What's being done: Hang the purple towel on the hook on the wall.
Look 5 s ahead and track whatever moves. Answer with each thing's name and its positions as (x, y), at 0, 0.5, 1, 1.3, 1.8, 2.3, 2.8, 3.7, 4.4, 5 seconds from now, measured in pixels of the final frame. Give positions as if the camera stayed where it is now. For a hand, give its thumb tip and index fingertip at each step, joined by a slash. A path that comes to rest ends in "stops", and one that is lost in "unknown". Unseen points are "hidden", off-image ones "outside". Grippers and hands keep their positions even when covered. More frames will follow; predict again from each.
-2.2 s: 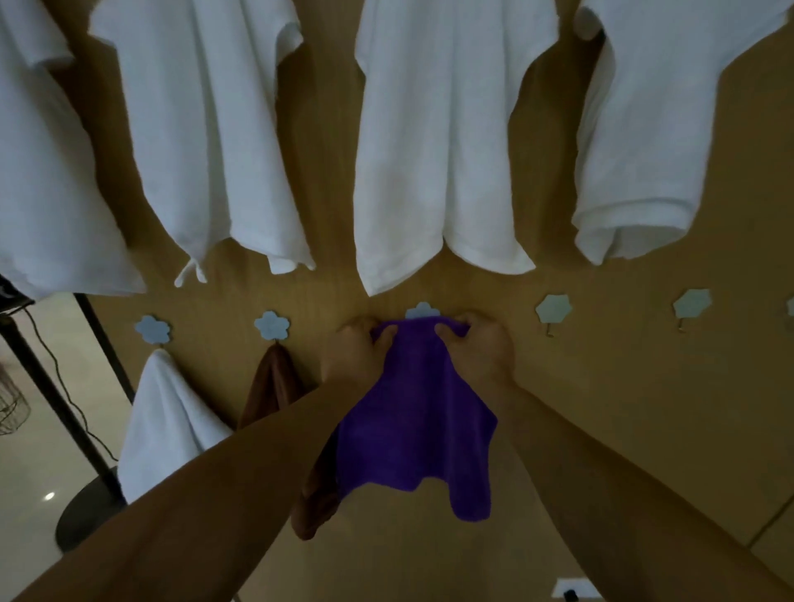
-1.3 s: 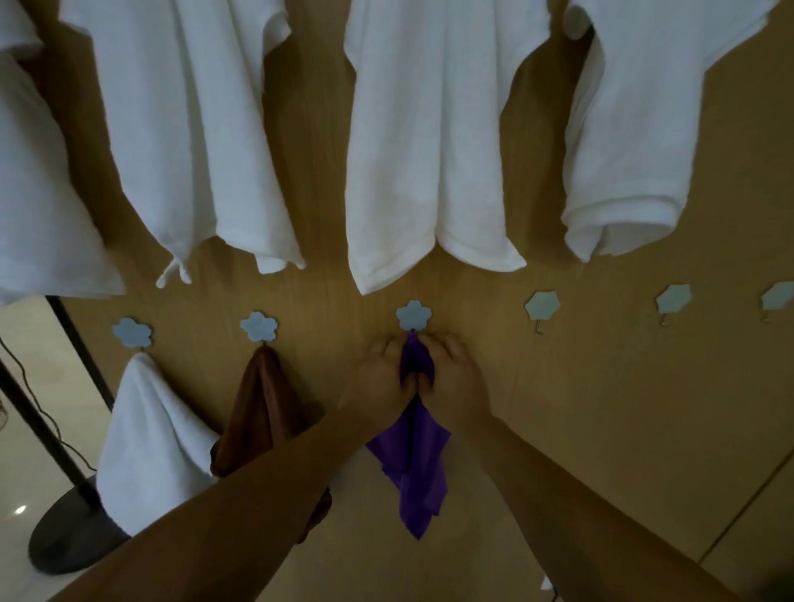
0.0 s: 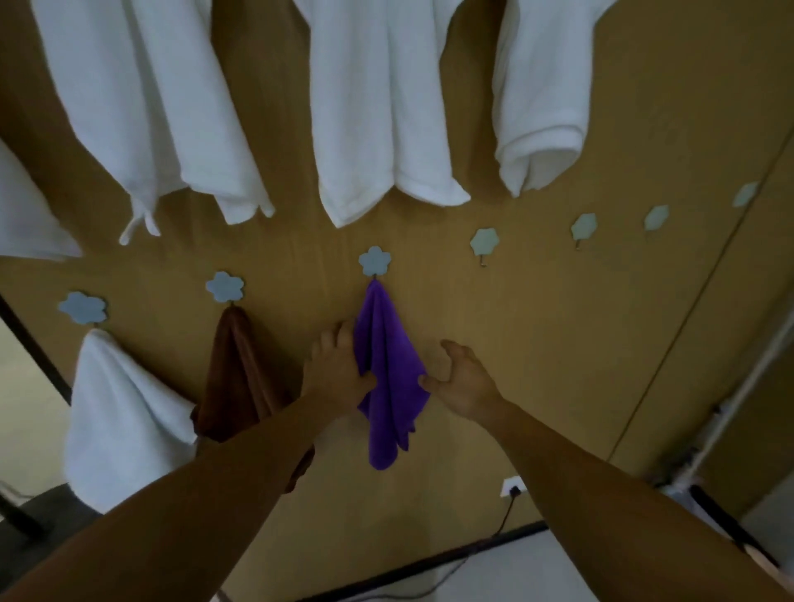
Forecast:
left hand: (380, 369)/(349, 322) (449, 526)/(452, 445) unknown
right hand: (419, 377)/(444, 339) (531, 588)/(579, 544) unknown

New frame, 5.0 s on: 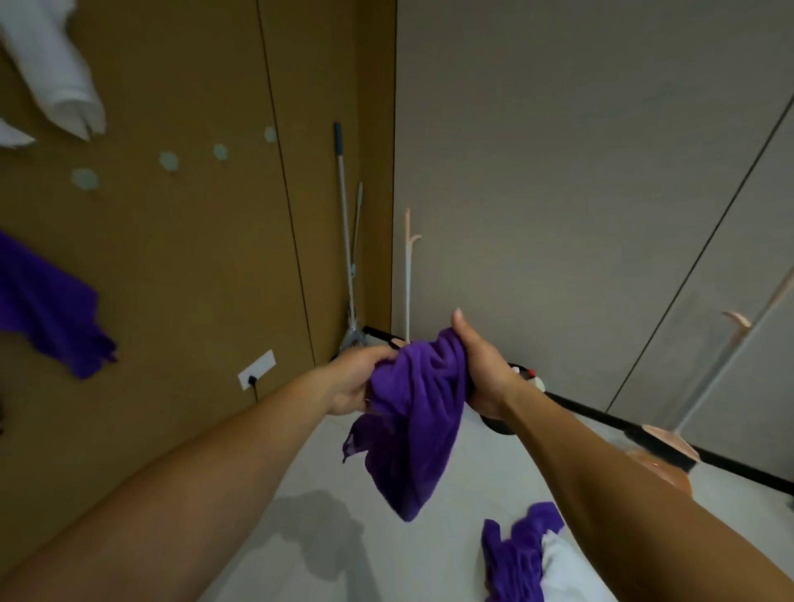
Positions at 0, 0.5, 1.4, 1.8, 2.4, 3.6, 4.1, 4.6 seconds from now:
purple towel: (413, 420) (308, 357) (265, 339) (281, 341) (262, 329) (247, 327) (240, 311) (191, 293)
left hand: (402, 353)/(412, 367) (280, 372)/(289, 374) (183, 298)/(180, 296) (197, 352)/(195, 359) (134, 310)/(133, 304) (148, 296)/(128, 317) (139, 260)/(132, 265) (165, 254)/(154, 262)
right hand: (446, 315)/(413, 348) (360, 264)/(329, 280) (344, 267)/(345, 262) (345, 256)/(346, 250) (327, 264)/(327, 260) (314, 262)/(321, 262) (244, 248)/(252, 242) (191, 242)/(188, 237)

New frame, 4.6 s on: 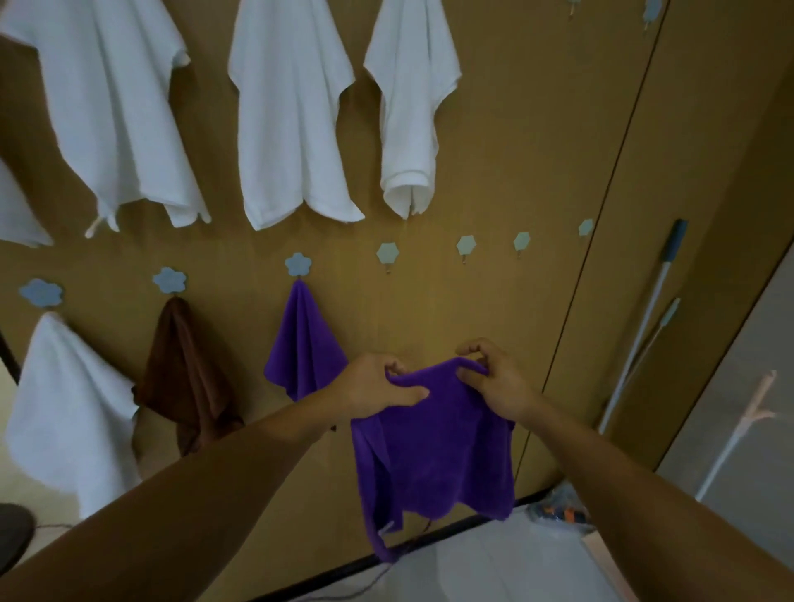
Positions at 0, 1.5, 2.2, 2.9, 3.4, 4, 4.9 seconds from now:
purple towel: (432, 444) (399, 344) (396, 338) (393, 343) (392, 339) stops
left hand: (426, 388)/(410, 387) (374, 303)/(371, 315) (387, 332)/(377, 293) (373, 370)/(365, 356) (391, 356)/(368, 333) (391, 328)/(357, 309) (389, 340)/(368, 320)
right hand: (459, 371)/(459, 363) (394, 290)/(408, 299) (390, 303)/(392, 280) (413, 342)/(408, 329) (402, 327)/(398, 312) (404, 326)/(406, 308) (419, 339)/(430, 315)

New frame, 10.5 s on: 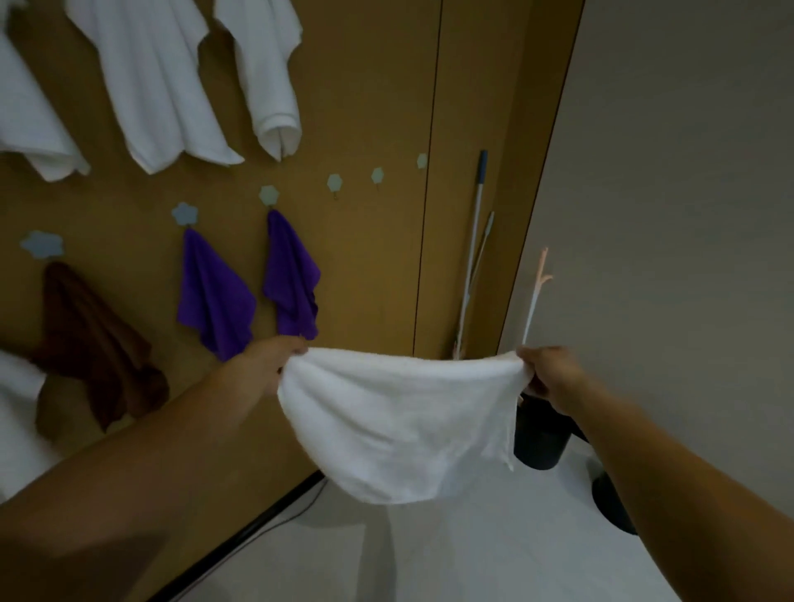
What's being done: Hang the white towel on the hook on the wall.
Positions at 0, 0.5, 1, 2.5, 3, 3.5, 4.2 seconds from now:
white towel: (399, 422) (399, 413) (412, 394) (410, 232) (369, 152) (352, 72) (323, 55)
right hand: (517, 349)/(517, 359) (492, 313)/(490, 332) (473, 321)/(484, 334) (416, 159)/(414, 152) (377, 53)/(384, 69) outside outside

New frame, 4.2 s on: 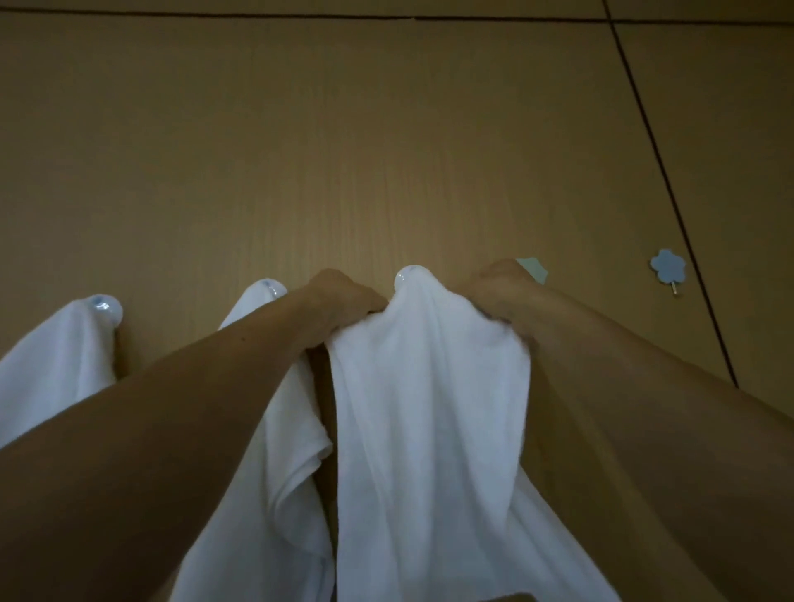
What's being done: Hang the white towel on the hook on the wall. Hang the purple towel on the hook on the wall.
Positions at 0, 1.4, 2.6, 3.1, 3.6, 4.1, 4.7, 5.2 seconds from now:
white towel: (432, 441) (445, 493) hidden hidden hidden hidden hidden hidden
left hand: (388, 303)/(364, 310) (434, 403)/(421, 383) unknown
right hand: (448, 294)/(468, 304) (449, 399)/(457, 382) unknown

